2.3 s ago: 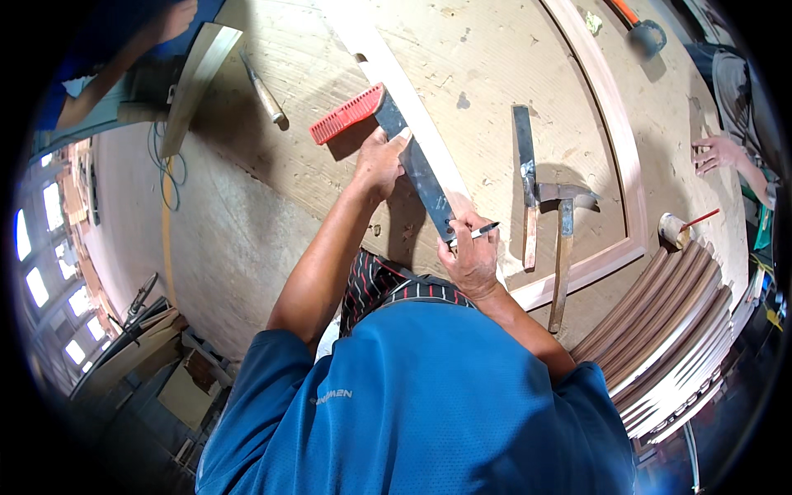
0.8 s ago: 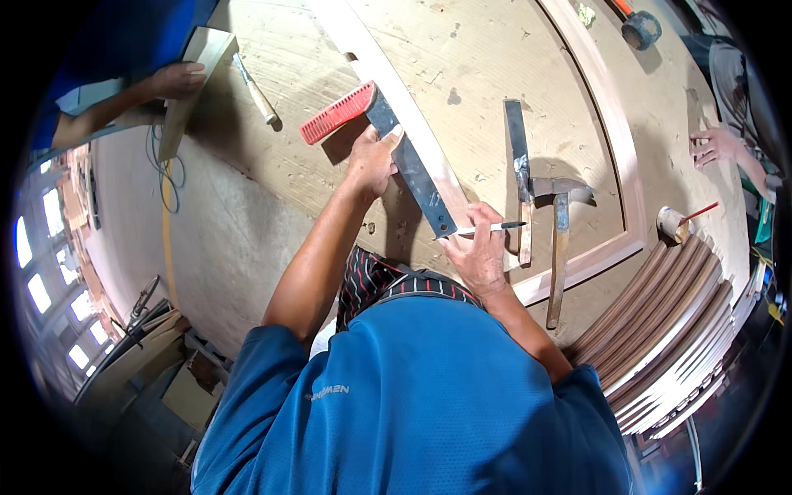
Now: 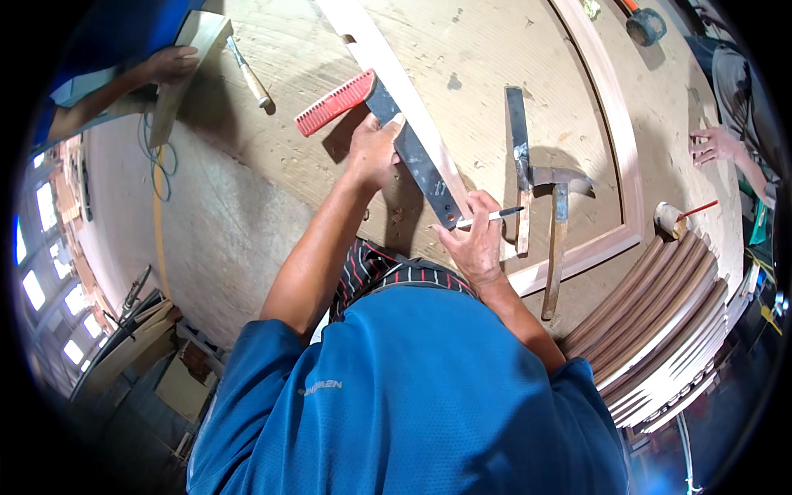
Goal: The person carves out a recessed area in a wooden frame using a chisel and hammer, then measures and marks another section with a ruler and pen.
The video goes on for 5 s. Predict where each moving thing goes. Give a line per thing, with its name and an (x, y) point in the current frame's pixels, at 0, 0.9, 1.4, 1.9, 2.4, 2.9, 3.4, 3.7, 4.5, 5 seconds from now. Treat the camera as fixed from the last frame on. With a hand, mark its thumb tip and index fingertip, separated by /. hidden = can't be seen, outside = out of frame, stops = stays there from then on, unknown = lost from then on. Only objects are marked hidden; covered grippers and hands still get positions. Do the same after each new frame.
white pen with black tip: (490, 217) (483, 216) (482, 221) (481, 220) (482, 221) (483, 221) (483, 222) (483, 221) (470, 212) (464, 155)
left hand: (400, 114)/(404, 113) (392, 117)/(397, 113) (392, 121)/(398, 110) (399, 129)/(401, 123) stops
right hand: (439, 232)/(468, 198) (434, 231)/(464, 196) (436, 231)/(465, 200) (436, 233)/(466, 200) (437, 232)/(465, 199) (437, 232)/(465, 200) (437, 231)/(465, 199) (438, 232)/(465, 200) (455, 206)/(452, 179) (450, 146)/(444, 121)

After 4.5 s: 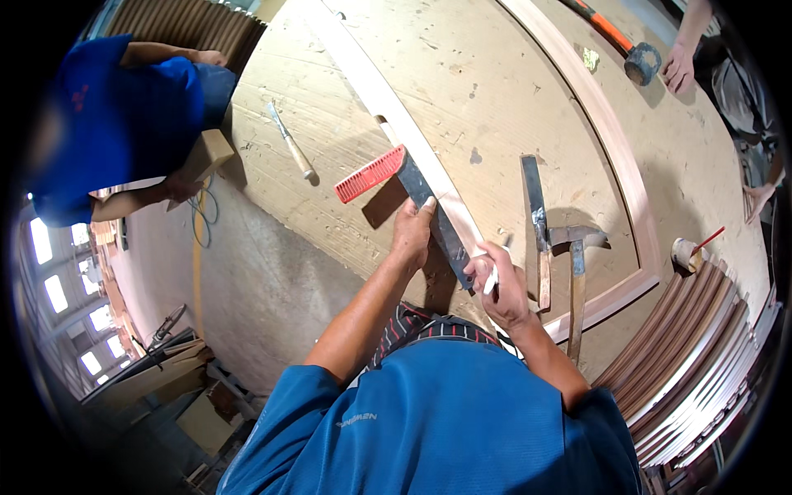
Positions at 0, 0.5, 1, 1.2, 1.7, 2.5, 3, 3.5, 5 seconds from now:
try square with red handle: (417, 187) (417, 185) (417, 184) (415, 185) (417, 185) (409, 191) (555, 187) (597, 197) (590, 183)
white pen with black tip: (494, 275) (485, 224) (472, 232) (465, 231) (467, 221) (473, 249) (554, 251) (621, 216) (613, 250)
narrow hand saw with wooden handle: (541, 230) (541, 230) (541, 230) (541, 230) (541, 230) (541, 230) (541, 230) (541, 230) (508, 256)
left hand: (431, 199)/(437, 190) (433, 199)/(438, 191) (436, 200)/(442, 194) (434, 198)/(439, 193) (435, 197)/(442, 194) (429, 202)/(435, 195) (438, 255)/(443, 255) (401, 247)/(407, 248) (439, 214)/(449, 156)
right hand: (480, 270)/(477, 245) (474, 217)/(468, 193) (459, 220)/(453, 206) (450, 220)/(450, 207) (450, 210)/(446, 203) (456, 255)/(464, 231) (539, 242)/(562, 220) (585, 229)/(610, 213) (514, 292)/(526, 264)

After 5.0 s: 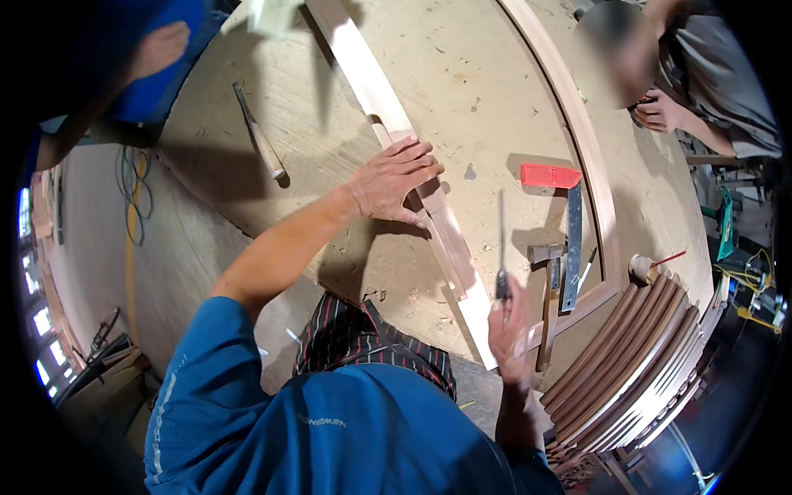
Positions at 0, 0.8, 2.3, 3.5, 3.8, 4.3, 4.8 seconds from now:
narrow hand saw with wooden handle: (502, 275) (454, 286) (457, 280) (450, 286) (447, 285) (435, 283) (430, 281)
left hand: (422, 226)/(438, 166) (428, 233)/(449, 176) stops
right hand: (495, 306)/(506, 278) (463, 313)/(464, 303) (476, 307)/(476, 289) (467, 319)/(474, 299) (454, 312)/(459, 293) (448, 308)/(455, 279) (446, 307)/(454, 280)

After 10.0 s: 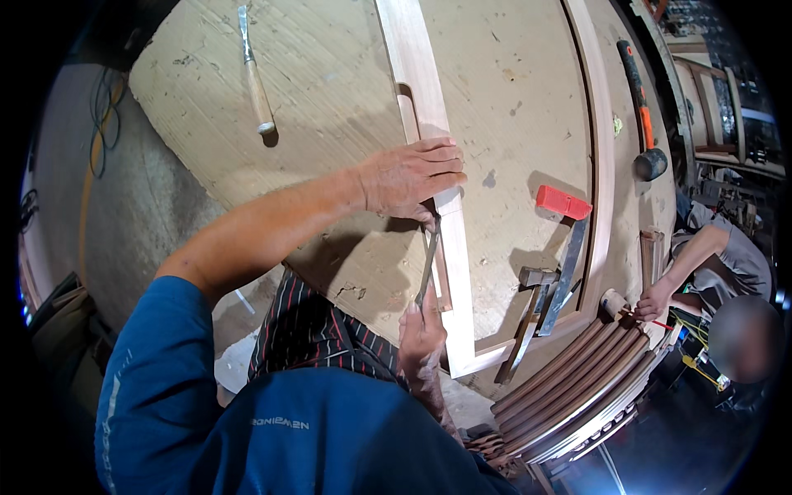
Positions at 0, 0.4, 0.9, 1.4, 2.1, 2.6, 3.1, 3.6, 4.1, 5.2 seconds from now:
narrow hand saw with wooden handle: (421, 293) (424, 292) (423, 296) (392, 307) (358, 253) (349, 244) (352, 241) (355, 241) (358, 233) (328, 227)
left hand: (423, 220)/(463, 183) (424, 220)/(463, 184) (425, 224)/(460, 179) (424, 211)/(461, 183) (410, 223)/(454, 174) (408, 224)/(457, 176) (409, 222)/(457, 177) (408, 221)/(456, 178) (417, 233)/(457, 181) (415, 221)/(450, 169)
right hand: (414, 310)/(424, 285) (418, 306)/(430, 280) (418, 312)/(427, 290) (377, 312)/(378, 296) (335, 259)/(364, 251) (331, 244)/(363, 241) (334, 241)/(366, 239) (337, 241)/(366, 239) (344, 235)/(374, 236) (297, 239)/(334, 237)

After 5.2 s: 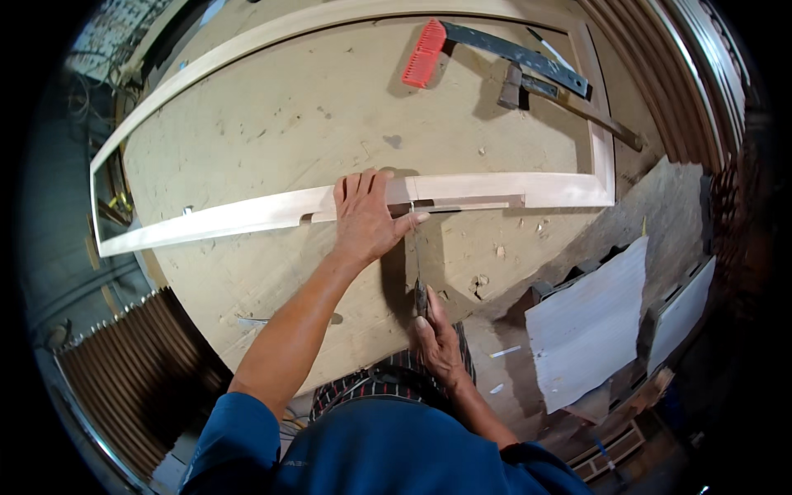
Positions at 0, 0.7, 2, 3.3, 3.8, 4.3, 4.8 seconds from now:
narrow hand saw with wooden handle: (420, 290) (409, 287) (417, 291) (421, 286) (420, 286) (422, 286) (429, 276)
left hand: (426, 218)/(386, 174) (420, 232)/(384, 171) (426, 238)/(389, 173) (420, 229)/(396, 171) (421, 222)/(395, 169) stops

